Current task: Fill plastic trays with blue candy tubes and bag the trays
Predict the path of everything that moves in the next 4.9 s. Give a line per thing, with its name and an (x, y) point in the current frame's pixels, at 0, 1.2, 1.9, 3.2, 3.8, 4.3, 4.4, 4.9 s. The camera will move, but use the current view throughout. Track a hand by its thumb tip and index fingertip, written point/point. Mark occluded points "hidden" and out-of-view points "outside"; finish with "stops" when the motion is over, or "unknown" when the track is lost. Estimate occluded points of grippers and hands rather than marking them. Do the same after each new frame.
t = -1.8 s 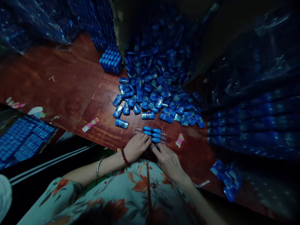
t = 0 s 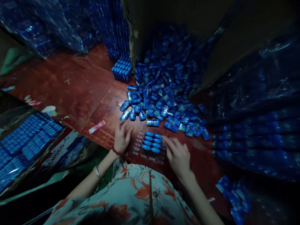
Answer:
blue candy tube: hidden (144, 150) (150, 148) stops
blue candy tube: hidden hidden hidden (137, 155) hidden hidden hidden (148, 151)
blue candy tube: hidden (184, 147) (184, 147) (157, 161) (156, 159) (156, 157) (157, 157) (159, 156)
left hand: (130, 129)/(128, 123) (140, 154)/(145, 152) (136, 134)/(137, 127) (133, 158)/(137, 150) (138, 156)/(143, 152) (147, 160)/(148, 159) (150, 160)/(149, 159) (139, 127)/(142, 124)
right hand: (164, 142)/(160, 135) (157, 163)/(151, 157) (177, 159)/(173, 148) (164, 168)/(153, 159) (159, 166)/(150, 157) (160, 163)/(153, 157) (159, 162)/(152, 155) (180, 135)/(177, 129)

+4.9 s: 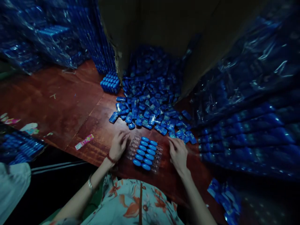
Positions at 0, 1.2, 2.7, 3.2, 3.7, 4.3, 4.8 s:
blue candy tube: hidden (123, 139) (134, 135) (134, 139) (134, 135) stops
blue candy tube: hidden (171, 155) hidden hidden (156, 140) stops
left hand: (128, 137)/(131, 134) (118, 142)/(125, 138) (131, 136)/(136, 137) (129, 139)/(136, 138) (133, 135)/(136, 134) (138, 124)/(140, 116) (123, 143)/(123, 136)
right hand: (168, 142)/(165, 137) (171, 162)/(173, 151) (162, 145)/(153, 142) (162, 145)/(156, 146) (158, 142)/(153, 138) (168, 125)/(163, 117) (168, 156)/(173, 149)

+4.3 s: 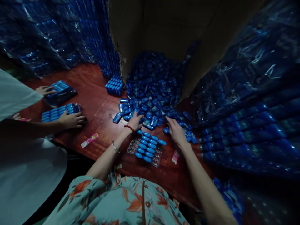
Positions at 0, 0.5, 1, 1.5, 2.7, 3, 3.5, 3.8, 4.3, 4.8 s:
blue candy tube: hidden (169, 151) (160, 146) (160, 143) (159, 143) stops
blue candy tube: hidden (118, 117) (118, 117) (118, 117) (118, 117) (118, 117) (117, 116) (117, 123) (121, 144) (130, 141)
blue candy tube: hidden (165, 136) (165, 136) (165, 136) (165, 136) (165, 136) (164, 136) (175, 152) (158, 151) (158, 149)
left hand: (141, 124)/(143, 116) (127, 140)/(127, 134) (136, 141)/(142, 136) (133, 140)/(137, 139) (132, 141)/(135, 143) (133, 144)/(138, 141) (121, 117)/(116, 113) (120, 127)/(117, 119) (123, 145)/(118, 142) (128, 143)/(131, 140)
right hand: (170, 124)/(165, 117) (170, 153)/(175, 147) (168, 149)/(160, 146) (162, 146)/(160, 141) (163, 147)/(160, 141) (160, 147)/(158, 142) (162, 137)/(163, 133) (175, 148)/(177, 146) (165, 154)/(158, 150) (162, 151)/(159, 147)

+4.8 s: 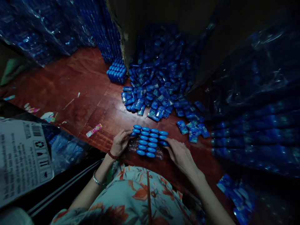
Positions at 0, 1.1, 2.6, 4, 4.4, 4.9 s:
blue candy tube: (163, 143) (158, 139) stops
blue candy tube: hidden hidden (122, 140) (131, 138) stops
blue candy tube: hidden hidden hidden (143, 108) (114, 133) (131, 143)
blue candy tube: hidden hidden hidden (174, 126) (163, 150) (158, 148)
left hand: (130, 136)/(134, 133) (130, 141)/(136, 135) (121, 140)/(117, 137) (142, 114)/(146, 103) (111, 132)/(109, 130) (124, 146)/(130, 141)
right hand: (167, 145)/(163, 141) (165, 145)/(166, 135) (164, 152)/(156, 146) (173, 129)/(175, 127) (167, 154)/(166, 149) (163, 153)/(155, 148)

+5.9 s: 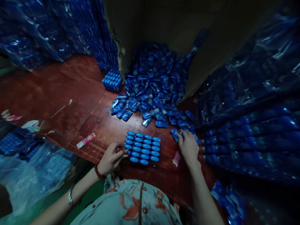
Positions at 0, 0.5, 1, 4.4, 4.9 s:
clear plastic tray: (141, 149) (141, 149) (141, 149) (112, 72) (112, 70)
blue candy tube: (175, 135) (169, 159) (156, 167) hidden hidden
blue candy tube: (127, 115) (122, 112) (112, 140) hidden hidden
left hand: (124, 153)/(129, 150) (130, 117)/(126, 114) (113, 144)/(110, 137) (110, 71)/(109, 78) unknown
right hand: (179, 133)/(179, 129) (165, 157)/(170, 153) (159, 170)/(155, 163) (143, 124)/(140, 122) (128, 99)/(126, 98)

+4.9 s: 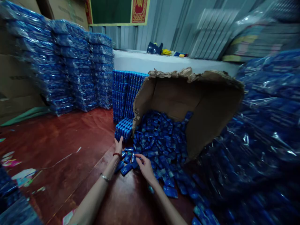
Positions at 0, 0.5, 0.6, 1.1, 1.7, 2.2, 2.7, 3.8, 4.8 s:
blue candy tube: hidden hidden hidden hidden hidden hidden hidden (130, 190) (127, 198)
blue candy tube: hidden hidden hidden hidden hidden hidden hidden (161, 194) outside
right hand: (137, 157)/(135, 155) (155, 156)/(157, 149) (152, 163)/(153, 155) outside/(191, 216) unknown

